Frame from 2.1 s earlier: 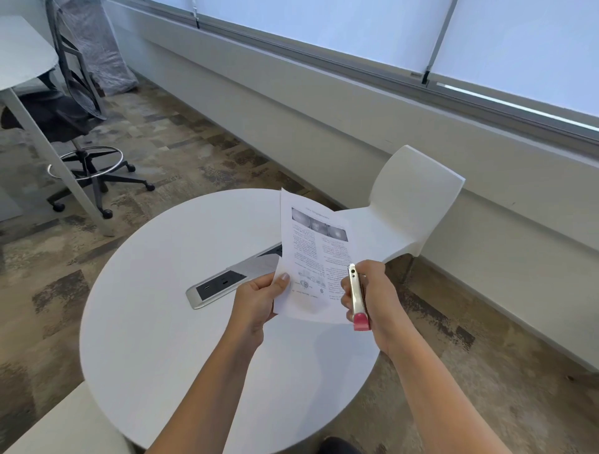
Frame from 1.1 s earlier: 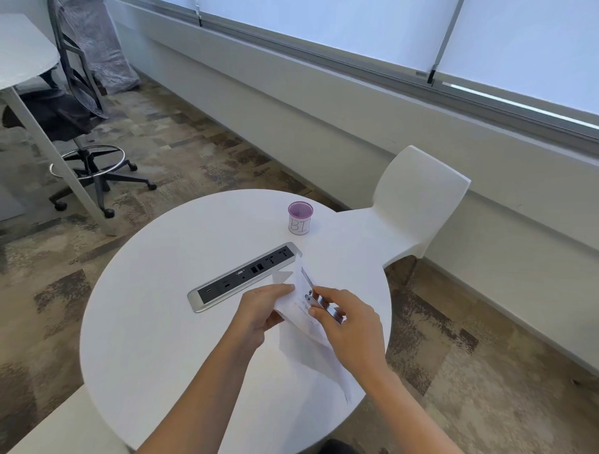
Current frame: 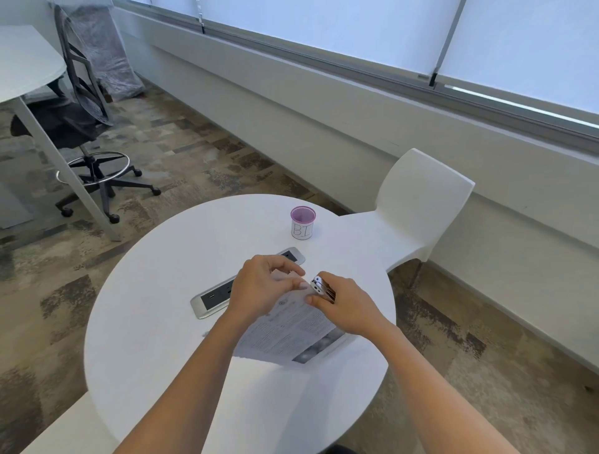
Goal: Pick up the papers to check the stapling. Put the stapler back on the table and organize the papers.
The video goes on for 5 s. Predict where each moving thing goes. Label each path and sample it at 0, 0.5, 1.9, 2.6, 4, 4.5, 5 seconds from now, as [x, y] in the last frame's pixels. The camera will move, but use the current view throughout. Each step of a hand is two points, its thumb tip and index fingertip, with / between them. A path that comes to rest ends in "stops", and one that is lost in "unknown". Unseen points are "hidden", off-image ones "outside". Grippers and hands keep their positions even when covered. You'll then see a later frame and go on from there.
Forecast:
stack of printed papers: [288, 332] [289, 322] [306, 330] [307, 336] [248, 326] [253, 320] [253, 315]
silver and pink stapler: [324, 289] [333, 271] [326, 292] [325, 296] [322, 346] [324, 339] [325, 345]
left hand: [308, 279]/[302, 273] [292, 262]/[294, 280] [299, 256]/[310, 266] [297, 260]/[307, 268] [234, 280]/[221, 319] [234, 280]/[224, 316] [237, 270]/[244, 295]
right hand: [305, 295]/[319, 297] [309, 272]/[318, 263] [315, 289]/[321, 275] [317, 293]/[322, 278] [323, 342]/[327, 352] [328, 346]/[333, 340] [277, 265]/[272, 280]

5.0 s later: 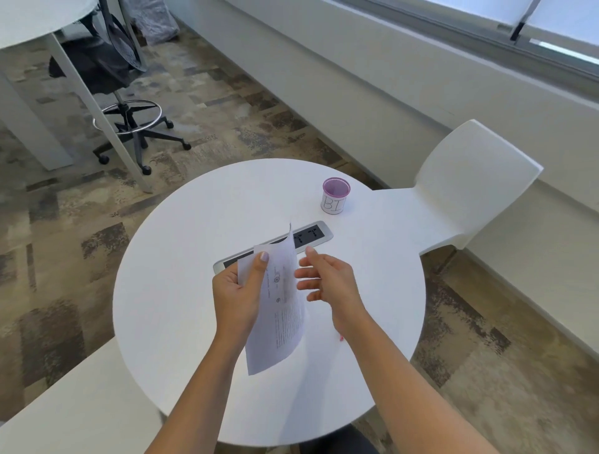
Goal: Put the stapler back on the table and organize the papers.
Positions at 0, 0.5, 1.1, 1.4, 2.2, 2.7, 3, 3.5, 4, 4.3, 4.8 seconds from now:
stack of printed papers: [276, 304] [285, 299] [299, 298] [300, 298] [288, 312] [281, 269] [289, 230] [286, 193] [279, 198] [282, 201] [280, 228]
left hand: [263, 252]/[268, 281] [280, 249]/[289, 270] [292, 252]/[303, 265] [296, 253]/[306, 260] [288, 249]/[288, 290] [275, 218]/[266, 252] [283, 191]/[284, 215] [273, 165]/[283, 172] [269, 168]/[278, 174] [271, 168]/[280, 176] [273, 184]/[278, 197]
right hand: [307, 250]/[299, 265] [286, 258]/[285, 270] [298, 261]/[300, 272] [303, 261]/[304, 270] [304, 266]/[303, 270] [334, 212]/[334, 217] [350, 189]/[350, 193] [352, 178]/[346, 180] [351, 170]/[345, 171] [329, 152]/[327, 154] [303, 208]/[292, 194]

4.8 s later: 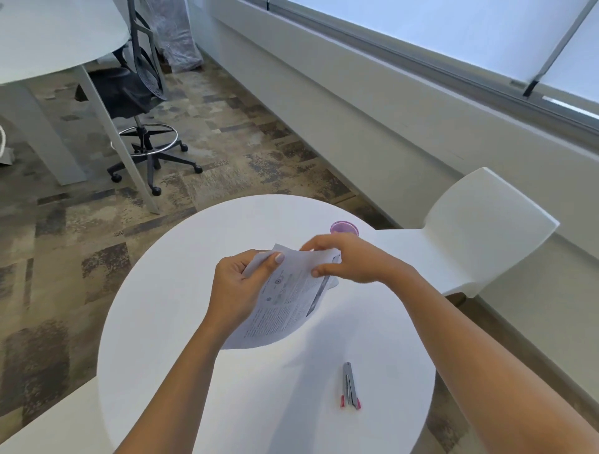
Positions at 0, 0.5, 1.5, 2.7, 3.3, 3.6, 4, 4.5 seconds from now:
stack of printed papers: [284, 295] [292, 308] [286, 342] [283, 362] stops
left hand: [279, 251]/[284, 266] [220, 278]/[172, 265] [263, 341]/[249, 327] [263, 358]/[251, 342] [254, 353]/[252, 341] [258, 354]/[253, 344] stops
right hand: [309, 270]/[299, 253] [335, 290]/[326, 284] [325, 349]/[319, 339] [326, 357]/[323, 345] [335, 355]/[322, 348] [337, 352]/[329, 343] stops

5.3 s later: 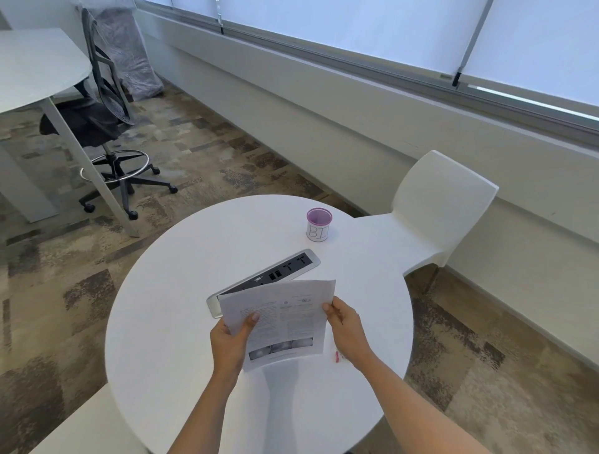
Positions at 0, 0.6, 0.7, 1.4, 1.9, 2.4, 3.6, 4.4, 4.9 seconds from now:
stack of printed papers: [281, 322] [280, 320] [281, 320] [281, 324] [287, 331] [289, 322] [289, 310] [289, 316] [290, 327]
left hand: [256, 315]/[249, 311] [258, 327]/[247, 315] [258, 329]/[246, 317] [259, 327]/[255, 322] [266, 309]/[261, 303] [254, 300]/[261, 296] [251, 323]/[261, 318] [254, 326]/[265, 329] [256, 310]/[263, 318]
right hand: [326, 304]/[314, 302] [323, 310]/[314, 304] [323, 312]/[315, 305] [329, 314]/[318, 317] [324, 296]/[316, 295] [325, 292]/[319, 291] [322, 306]/[317, 297] [329, 317]/[319, 309] [327, 309]/[322, 305]

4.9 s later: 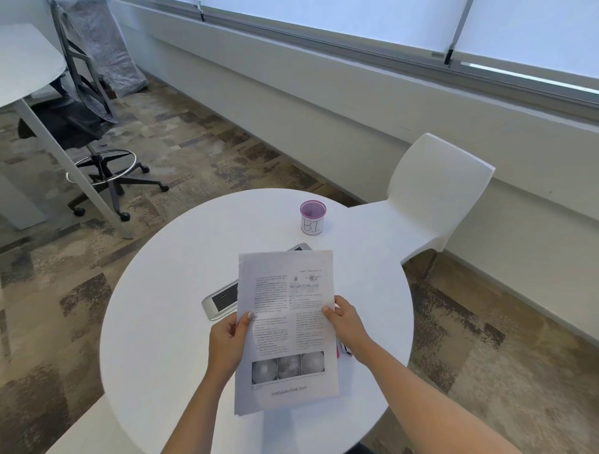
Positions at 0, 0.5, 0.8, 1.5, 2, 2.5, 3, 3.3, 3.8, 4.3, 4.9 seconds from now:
stack of printed papers: [286, 328] [279, 319] [277, 313] [270, 313] [261, 310] [256, 299] [251, 302] [252, 312] [252, 323] [254, 324] [260, 327]
silver and pink stapler: [343, 348] [343, 348] [341, 335] [336, 341] [335, 295] [320, 273] [310, 280] [314, 273] [325, 267] [328, 270] [340, 270]
left hand: [251, 313]/[257, 321] [244, 299]/[250, 309] [241, 296]/[248, 303] [235, 298]/[242, 303] [223, 295]/[229, 296] [215, 283]/[221, 278] [211, 285]/[216, 276] [212, 289]/[218, 283] [214, 295]/[220, 287] [215, 295]/[222, 286] [223, 297]/[230, 287]
right hand: [324, 306]/[318, 302] [347, 319]/[341, 307] [364, 343]/[331, 331] [347, 347]/[344, 341] [332, 304]/[336, 299] [320, 282]/[325, 277] [307, 285]/[319, 276] [314, 276]/[319, 269] [325, 271]/[327, 263] [326, 270]/[327, 268] [336, 267]/[332, 262]

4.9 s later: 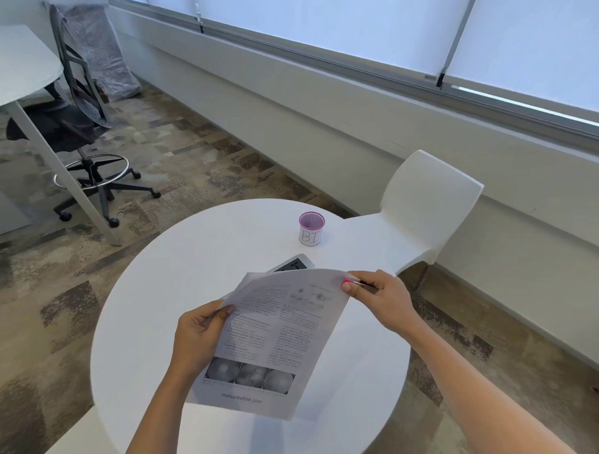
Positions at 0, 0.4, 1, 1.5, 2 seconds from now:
stack of printed papers: [267, 339] [275, 332] [279, 329] [284, 347] [289, 362]
silver and pink stapler: [359, 284] [366, 284] [358, 299] [349, 327] [355, 338]
left hand: [230, 308]/[238, 298] [235, 307]/[242, 301] [238, 310]/[246, 307] [247, 328]/[254, 340] [253, 344]/[254, 350]
right hand: [345, 280]/[339, 275] [352, 279]/[345, 275] [357, 306]/[357, 298] [349, 333]/[357, 331] [362, 347]/[364, 340]

